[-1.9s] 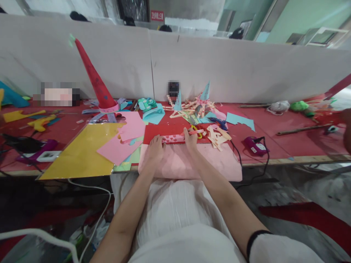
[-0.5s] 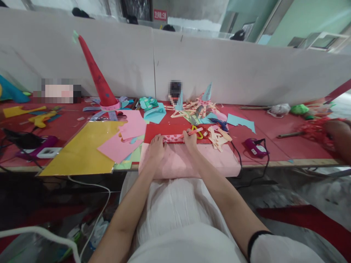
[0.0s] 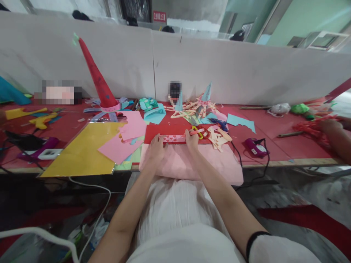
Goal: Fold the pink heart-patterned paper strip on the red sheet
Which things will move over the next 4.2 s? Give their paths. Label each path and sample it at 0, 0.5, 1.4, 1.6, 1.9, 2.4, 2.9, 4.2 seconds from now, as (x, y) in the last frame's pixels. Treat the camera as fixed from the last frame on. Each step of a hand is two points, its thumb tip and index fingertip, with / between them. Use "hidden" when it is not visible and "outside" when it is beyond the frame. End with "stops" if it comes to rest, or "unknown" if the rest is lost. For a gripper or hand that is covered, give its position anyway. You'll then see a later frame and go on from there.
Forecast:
right hand: (187, 130)/(188, 135) (184, 130)/(186, 136) (181, 131)/(185, 136) stops

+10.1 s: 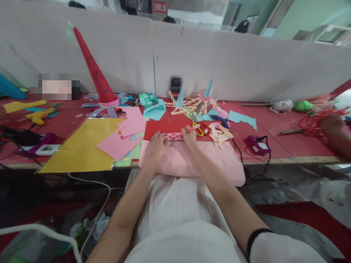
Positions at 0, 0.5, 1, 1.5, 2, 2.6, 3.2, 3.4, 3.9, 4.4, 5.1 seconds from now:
left hand: (165, 140)/(165, 135) (165, 139)/(165, 135) (165, 140)/(165, 135) (165, 140)/(165, 135) (165, 140)/(166, 135) (165, 140)/(166, 135) (171, 143)/(172, 135) (180, 145)/(182, 138) (183, 147)/(184, 140) (178, 145)/(179, 139) (179, 146)/(179, 139)
right hand: (183, 129)/(186, 132) (183, 129)/(186, 132) (182, 129)/(185, 132) (182, 130)/(186, 132) (183, 129)/(187, 132) (184, 126)/(187, 131) (188, 123)/(189, 130) (186, 123)/(188, 130) (184, 124)/(187, 130) (182, 124)/(187, 131) (179, 128)/(185, 133)

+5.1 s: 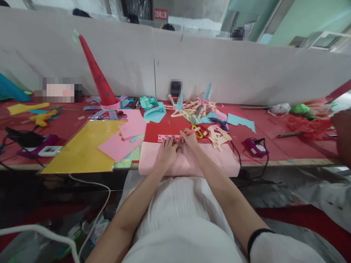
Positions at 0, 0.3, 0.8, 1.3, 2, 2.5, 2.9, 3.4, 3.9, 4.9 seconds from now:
right hand: (179, 130)/(185, 135) (179, 131)/(185, 135) (180, 132)/(185, 135) (180, 132)/(185, 136) (180, 129)/(185, 135) (179, 131)/(184, 136) (179, 130)/(185, 135) (184, 126)/(188, 133) (183, 126)/(186, 134) (179, 126)/(184, 133)

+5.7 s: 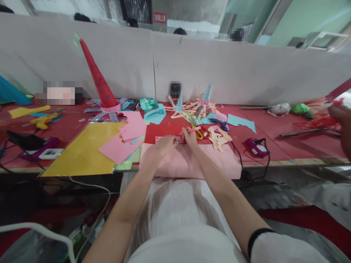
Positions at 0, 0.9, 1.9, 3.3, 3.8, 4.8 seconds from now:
left hand: (176, 141)/(176, 142) (173, 142)/(173, 135) (168, 131)/(171, 129) (170, 130)/(174, 128) (173, 140)/(174, 136) (174, 142)/(174, 137)

